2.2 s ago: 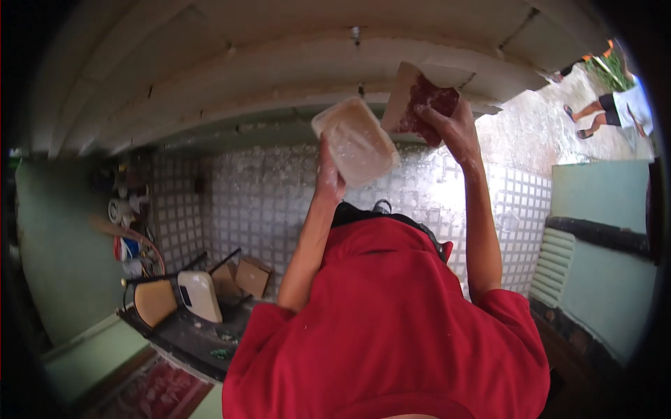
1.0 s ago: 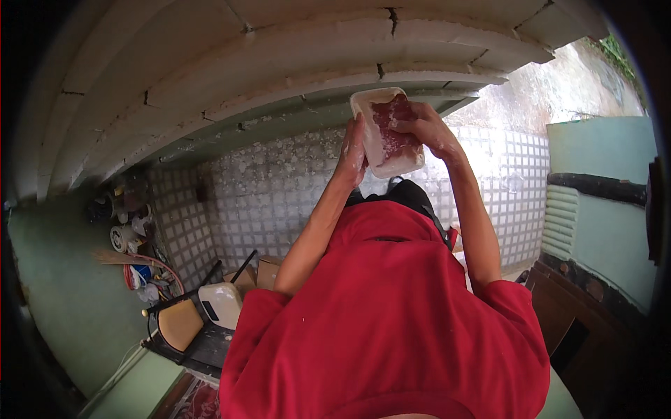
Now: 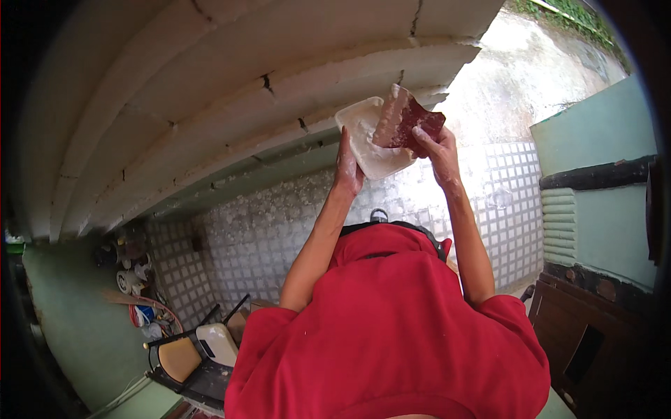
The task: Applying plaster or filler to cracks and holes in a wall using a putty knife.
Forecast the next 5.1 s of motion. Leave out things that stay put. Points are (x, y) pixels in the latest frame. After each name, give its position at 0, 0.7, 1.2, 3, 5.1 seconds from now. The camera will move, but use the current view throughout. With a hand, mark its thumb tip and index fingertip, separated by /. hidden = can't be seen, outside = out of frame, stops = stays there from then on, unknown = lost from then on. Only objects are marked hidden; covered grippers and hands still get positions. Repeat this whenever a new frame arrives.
white plastic tub of filler: (370, 139) (375, 130) (366, 142) hidden (327, 171)
red putty scraper: (406, 124) (435, 80) (438, 64) (463, 68) (426, 76)
right hand: (415, 130)/(412, 127) (435, 86)/(434, 82) (432, 60)/(429, 60) (461, 74)/(457, 74) (428, 88)/(430, 71)

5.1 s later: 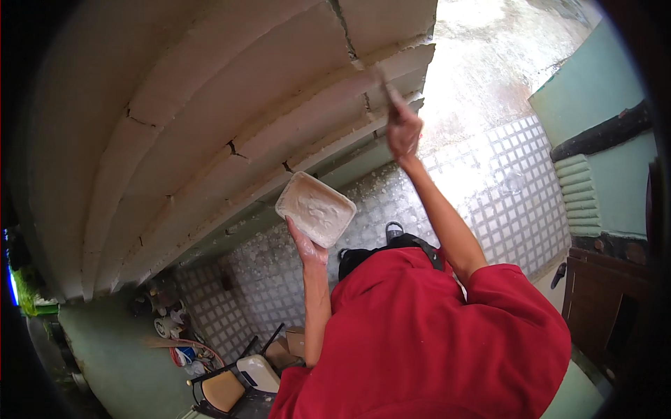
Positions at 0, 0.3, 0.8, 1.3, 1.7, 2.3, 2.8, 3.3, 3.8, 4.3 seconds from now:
white plastic tub of filler: (316, 209) hidden hidden hidden hidden hidden (321, 215) (321, 215) (345, 219) (352, 232)
red putty scraper: (388, 92) (405, 69) (417, 98) (414, 72) (417, 65) (388, 77) (388, 85) (398, 124) (359, 213) (357, 234)
right hand: (393, 105)/(390, 86) (401, 85)/(402, 67) (411, 101)/(409, 99) (415, 79)/(414, 76) (412, 69)/(412, 67) (388, 83)/(387, 81) (378, 87)/(378, 86) (404, 127)/(400, 120) (358, 211)/(357, 202) (358, 235)/(356, 222)

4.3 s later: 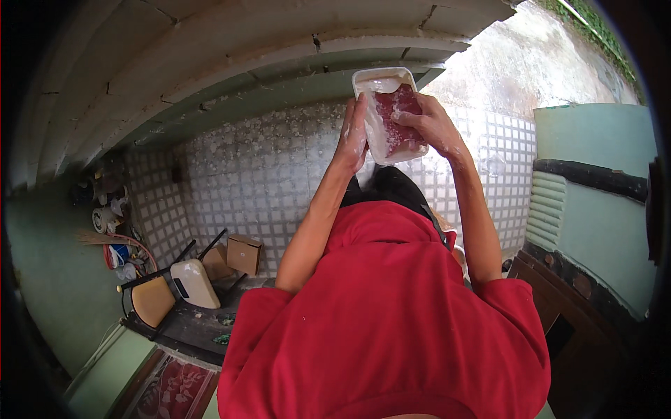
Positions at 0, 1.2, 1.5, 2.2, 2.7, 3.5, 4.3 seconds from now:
white plastic tub of filler: (388, 116) (433, 91) (421, 89) (407, 119) hidden hidden (395, 134)
red putty scraper: (394, 119) (474, 87) (464, 55) (467, 29) (474, 37) (460, 36) (441, 36)
left hand: (360, 96)/(372, 95) (415, 79)/(422, 79) (402, 79)/(404, 79) (387, 111)/(391, 110) unknown
right hand: (399, 119)/(396, 109) (482, 95)/(473, 87) (464, 59)/(460, 54) (464, 26)/(458, 24) (473, 52)/(476, 43) (459, 46)/(466, 32) (440, 41)/(444, 25)

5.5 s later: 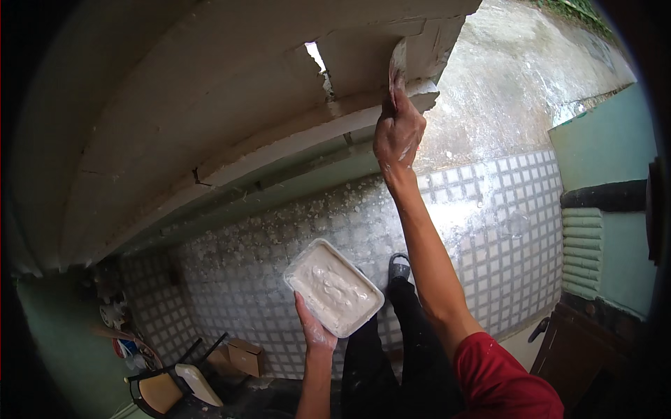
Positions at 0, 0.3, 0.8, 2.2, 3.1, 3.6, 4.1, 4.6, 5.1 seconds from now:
white plastic tub of filler: (333, 288) (334, 286) (333, 287) (331, 292) (327, 295) (324, 296) stops
red putty scraper: (397, 73) (363, 78) (400, 89) (350, 100) (428, 68) (388, 101) (374, 102) (400, 104) (428, 80)
right hand: (393, 101)/(395, 75) (362, 126)/(369, 86) (396, 106)/(402, 85) (364, 110)/(345, 86) (414, 94)/(414, 61) (385, 118)/(373, 110) (368, 90)/(351, 102) (389, 98)/(375, 104) (424, 91)/(419, 81)

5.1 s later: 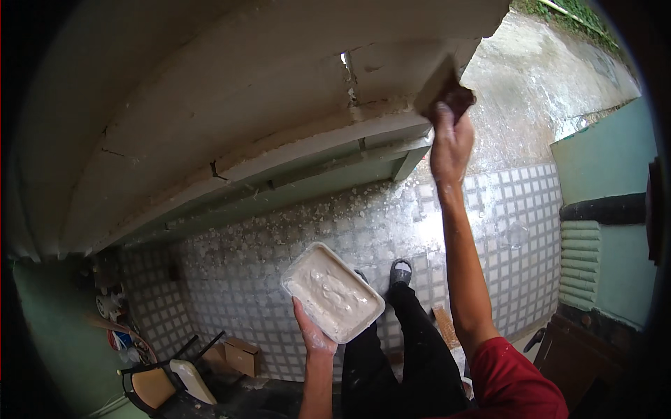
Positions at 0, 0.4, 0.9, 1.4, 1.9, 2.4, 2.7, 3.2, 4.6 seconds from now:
white plastic tub of filler: (332, 292) (332, 294) (332, 294) (333, 295) (334, 296) (331, 296) (330, 296) (331, 294) (279, 307)
red putty scraper: (446, 92) (372, 74) (421, 71) (447, 68) (460, 76) (445, 78) (363, 81) (379, 85) (274, 334)
left hand: (292, 299)/(308, 279) (292, 300)/(308, 280) (292, 300)/(308, 280) (291, 303)/(307, 282) (291, 304)/(307, 283) (290, 303)/(305, 283) (288, 304)/(303, 284) (289, 304)/(304, 283) (220, 308)/(257, 273)
right hand: (442, 102)/(437, 93) (378, 105)/(386, 69) (420, 103)/(419, 65) (443, 86)/(449, 49) (449, 96)/(456, 60) (441, 96)/(444, 59) (389, 113)/(373, 77) (392, 117)/(387, 81) (265, 332)/(268, 287)

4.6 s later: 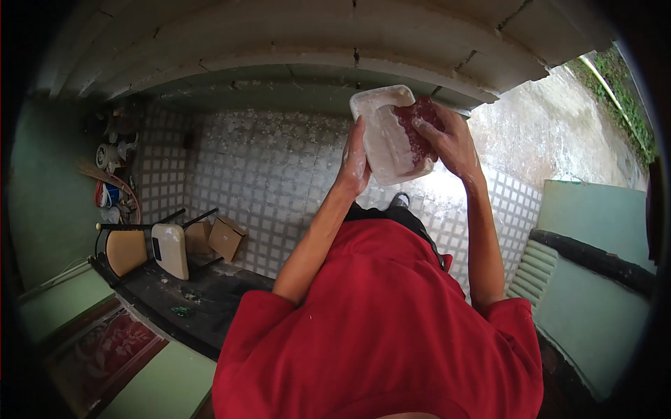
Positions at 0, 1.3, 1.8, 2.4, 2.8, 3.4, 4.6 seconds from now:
white plastic tub of filler: (390, 135) (365, 140) (366, 120) (389, 110) (382, 120) (369, 136) (359, 144)
red putty scraper: (413, 130) (370, 133) (402, 125) (429, 100) (431, 78) (443, 55) (438, 51)
left hand: (357, 119)/(377, 115) (336, 114)/(357, 116) (342, 102)/(367, 106) (368, 95)/(381, 99) (358, 108)/(367, 111) (345, 125)/(354, 127) (335, 134)/(345, 135)
right hand: (423, 120)/(420, 108) (380, 126)/(378, 117) (410, 133)/(409, 123) (435, 109)/(432, 104) (432, 82)/(430, 78) (445, 51)/(438, 48) (438, 51)/(437, 47)

